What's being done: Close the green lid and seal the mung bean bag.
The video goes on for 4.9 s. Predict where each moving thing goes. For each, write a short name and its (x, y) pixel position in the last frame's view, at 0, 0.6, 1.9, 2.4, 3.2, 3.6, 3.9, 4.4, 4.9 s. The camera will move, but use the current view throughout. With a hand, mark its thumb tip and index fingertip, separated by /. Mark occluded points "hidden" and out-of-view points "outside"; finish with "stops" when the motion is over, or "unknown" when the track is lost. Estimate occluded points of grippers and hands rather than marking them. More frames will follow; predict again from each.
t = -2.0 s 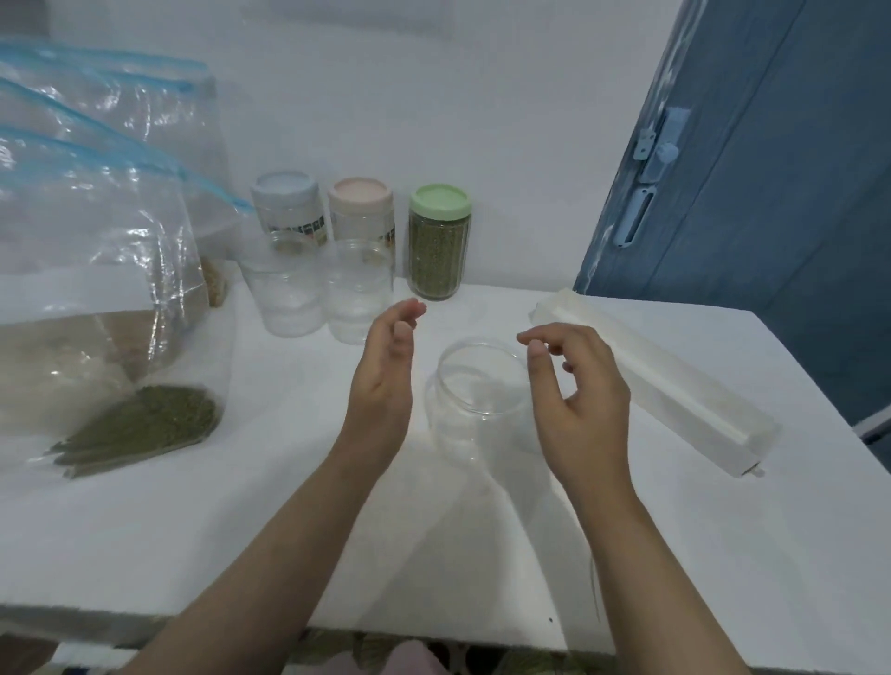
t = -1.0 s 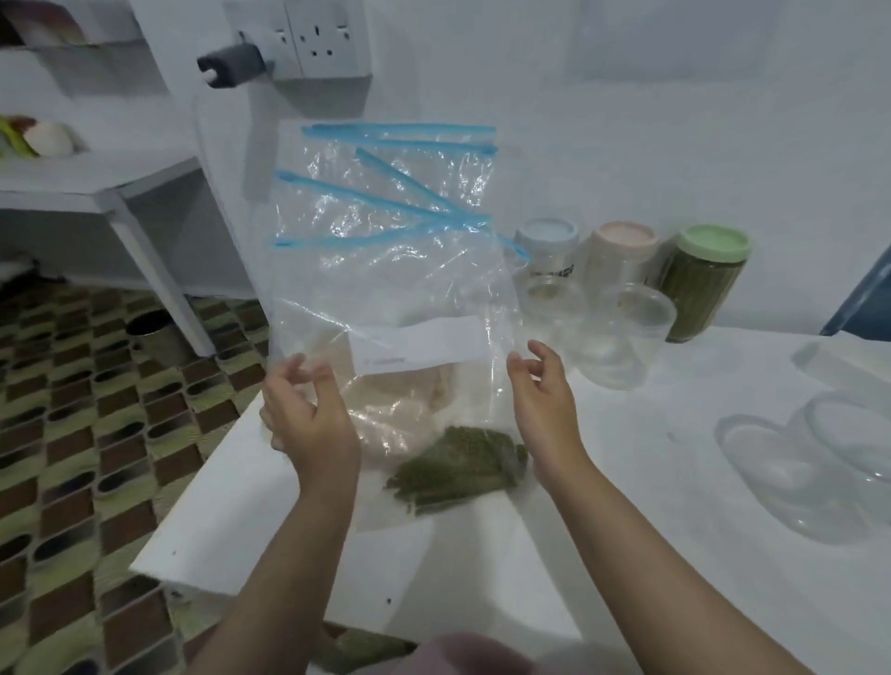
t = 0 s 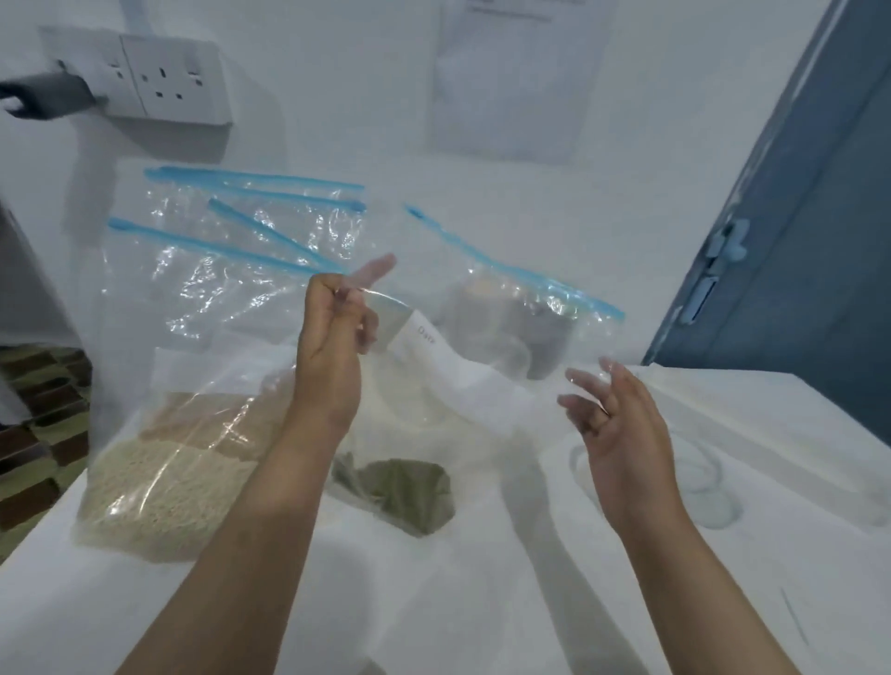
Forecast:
clear zip bag for mung beans: (466, 383) (485, 414) (495, 412) (506, 396) (510, 394) (505, 404) (514, 384) (560, 318) (571, 319)
left hand: (355, 294)/(354, 305) (436, 319)/(446, 311) (373, 373)/(390, 354) (385, 348)/(387, 322) (382, 374)/(396, 378) (383, 412)/(405, 411) (396, 363)/(424, 368) (418, 267)/(448, 277) (431, 242)/(462, 253)
right hand: (611, 366)/(599, 360) (611, 360)/(614, 374) (659, 294)/(653, 300) (694, 338)/(681, 339) (702, 337)/(693, 336) (692, 350)/(686, 347) (695, 323)/(687, 319) (764, 257)/(770, 251) (785, 282)/(782, 275)

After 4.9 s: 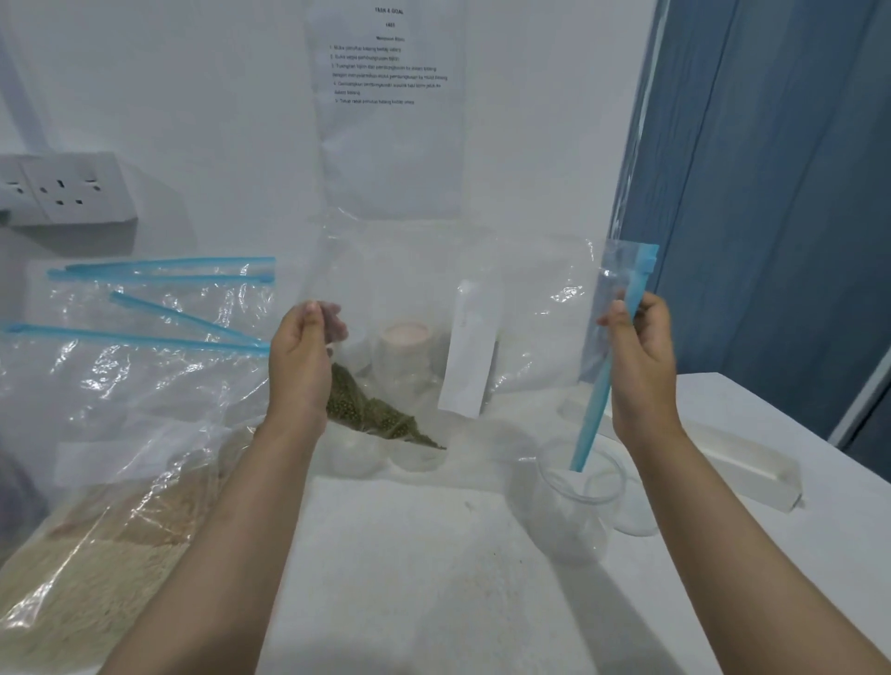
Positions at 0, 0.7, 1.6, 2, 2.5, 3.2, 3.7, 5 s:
clear zip bag for mung beans: (466, 355) (495, 347) (508, 323) (506, 325) (509, 321) (507, 318) (511, 315) (528, 313)
left hand: (310, 304)/(339, 310) (336, 266)/(367, 272) (355, 234)/(385, 243) (361, 234)/(391, 245) (372, 224)/(400, 235) (374, 222)/(401, 237) (373, 221)/(399, 232) (396, 210)/(416, 217)
right hand: (617, 298)/(614, 293) (643, 334)/(647, 326) (668, 337)/(656, 343) (652, 342)/(660, 325) (675, 341)/(715, 294) (679, 339)/(700, 299) (679, 337)/(701, 297) (692, 352)/(721, 310)

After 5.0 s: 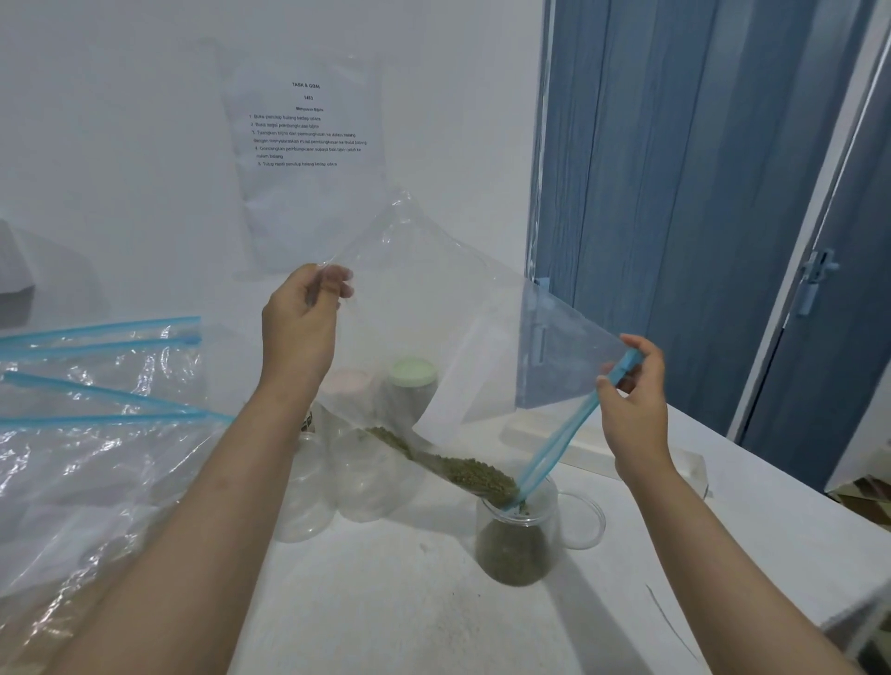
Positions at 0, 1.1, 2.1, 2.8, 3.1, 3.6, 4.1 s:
clear zip bag for mung beans: (459, 355) (460, 358) (473, 360) (504, 347) (530, 347) (552, 350) (574, 352)
left hand: (328, 270)/(348, 275) (353, 271)/(373, 271) (376, 378)/(353, 378) (414, 341)/(425, 346) (441, 325)/(449, 331) (478, 358)/(453, 353) (495, 394)/(494, 388)
right hand: (602, 375)/(619, 338) (552, 313)/(549, 308) (595, 321)/(577, 322) (635, 341)/(618, 339) (658, 358)/(645, 354) (668, 373)/(657, 368) (679, 378)/(669, 373)

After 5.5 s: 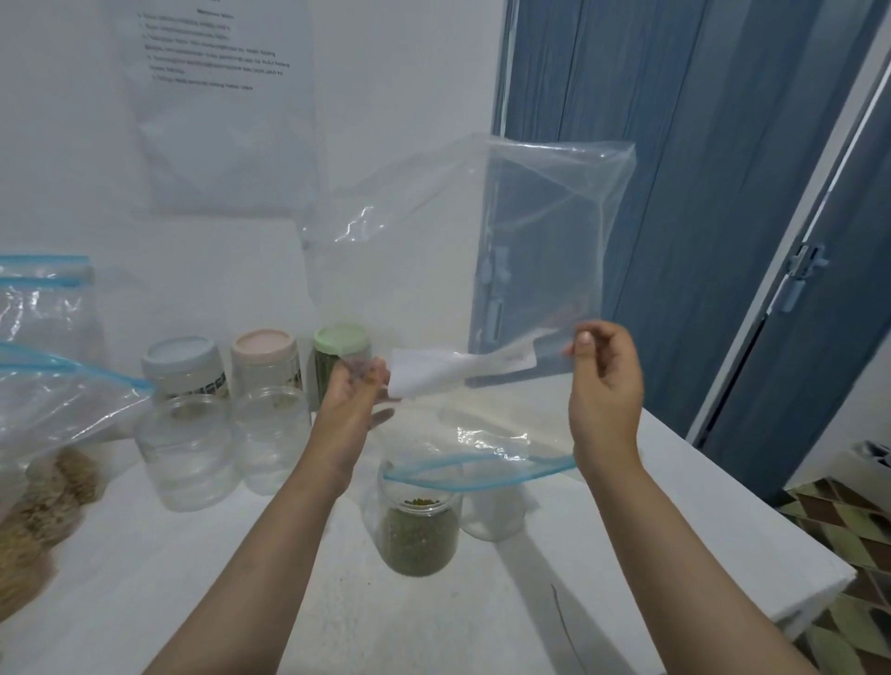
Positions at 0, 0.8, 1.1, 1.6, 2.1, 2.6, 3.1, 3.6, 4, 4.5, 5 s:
clear zip bag for mung beans: (471, 309) (488, 310) (486, 312) (483, 372) (492, 439) (474, 377) (477, 351) (474, 347) (469, 347) (471, 341) (470, 335)
left hand: (378, 358)/(382, 354) (410, 400)/(397, 381) (416, 420)/(395, 385) (407, 396)/(404, 392) (409, 422)/(372, 314) (388, 348)/(402, 348) (382, 324)/(363, 290) (377, 333)/(371, 288) (357, 293)/(370, 297) (343, 289)/(369, 292) (346, 298)/(366, 292)
right hand: (583, 334)/(572, 331) (599, 340)/(591, 336) (602, 337)/(593, 333) (580, 358)/(583, 360) (580, 355)/(566, 351) (548, 369)/(546, 366) (563, 358)/(577, 330) (565, 350)/(559, 325) (571, 363)/(550, 331) (571, 343)/(561, 319) (553, 344)/(551, 324)

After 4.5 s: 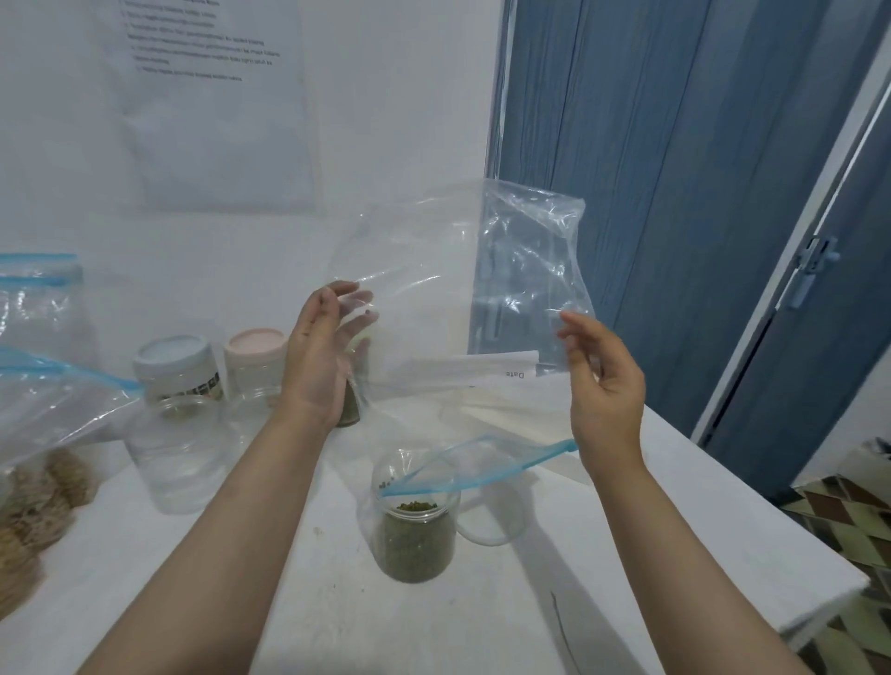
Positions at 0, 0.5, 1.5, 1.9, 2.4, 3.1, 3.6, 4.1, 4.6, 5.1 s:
clear zip bag for mung beans: (466, 341) (465, 335) (468, 344) (475, 327) (475, 324) (467, 329) (478, 380) (480, 455) (480, 405) (480, 405)
left hand: (333, 288)/(359, 291) (336, 298)/(356, 290) (380, 413)/(389, 405) (391, 445)/(396, 445) (393, 449)/(399, 450) (384, 436)/(402, 427) (381, 444)/(398, 433) (393, 454)/(397, 448) (391, 468)/(381, 449) (385, 462)/(398, 442)
right hand: (571, 343)/(560, 318) (552, 344)/(550, 323) (559, 360)/(548, 339) (574, 363)/(567, 339) (581, 358)/(573, 333) (590, 347)/(584, 323) (597, 334)/(617, 301) (553, 436)/(575, 378) (569, 390)/(580, 347) (563, 391)/(566, 348)

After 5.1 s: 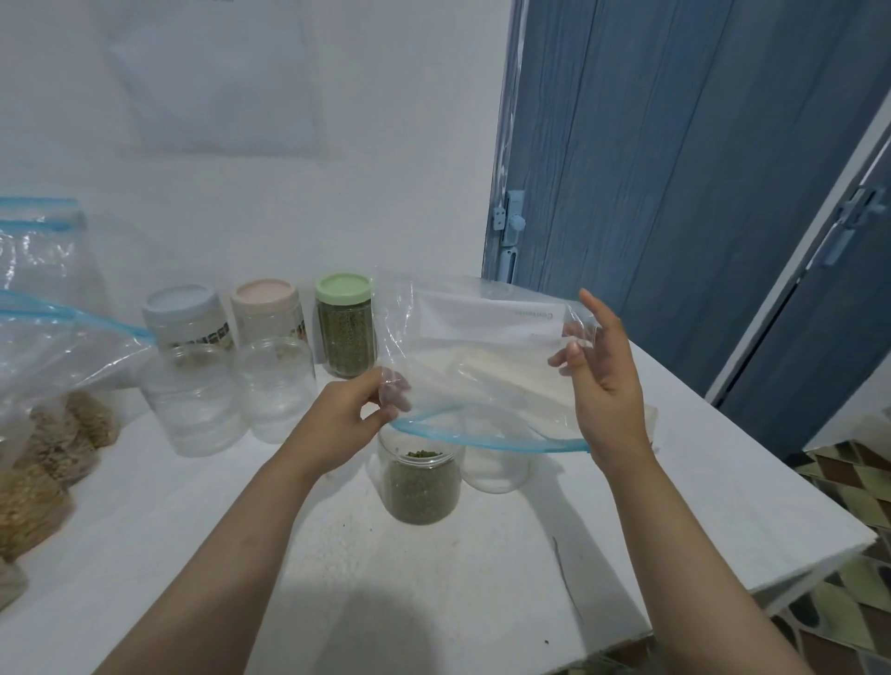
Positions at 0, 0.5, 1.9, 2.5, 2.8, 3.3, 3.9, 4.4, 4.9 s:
clear zip bag for mung beans: (487, 355) (480, 351) (411, 313) (353, 323) (327, 325) (314, 361) (250, 409) (197, 446) (136, 416)
left hand: (391, 410)/(404, 391) (385, 341)/(385, 341) (287, 285)/(284, 254) (263, 334)/(244, 291) (255, 333)/(239, 294) (250, 335)/(232, 299) (190, 409)/(137, 362) (128, 513)/(78, 464) (23, 441)/(41, 420)
right hand: (574, 341)/(579, 296) (565, 345)/(565, 292) (510, 305)/(521, 259) (450, 361)/(456, 375) (420, 358)/(443, 360) (381, 423)/(380, 399) (290, 452)/(290, 433) (275, 547)/(276, 545) (263, 458)/(217, 414)

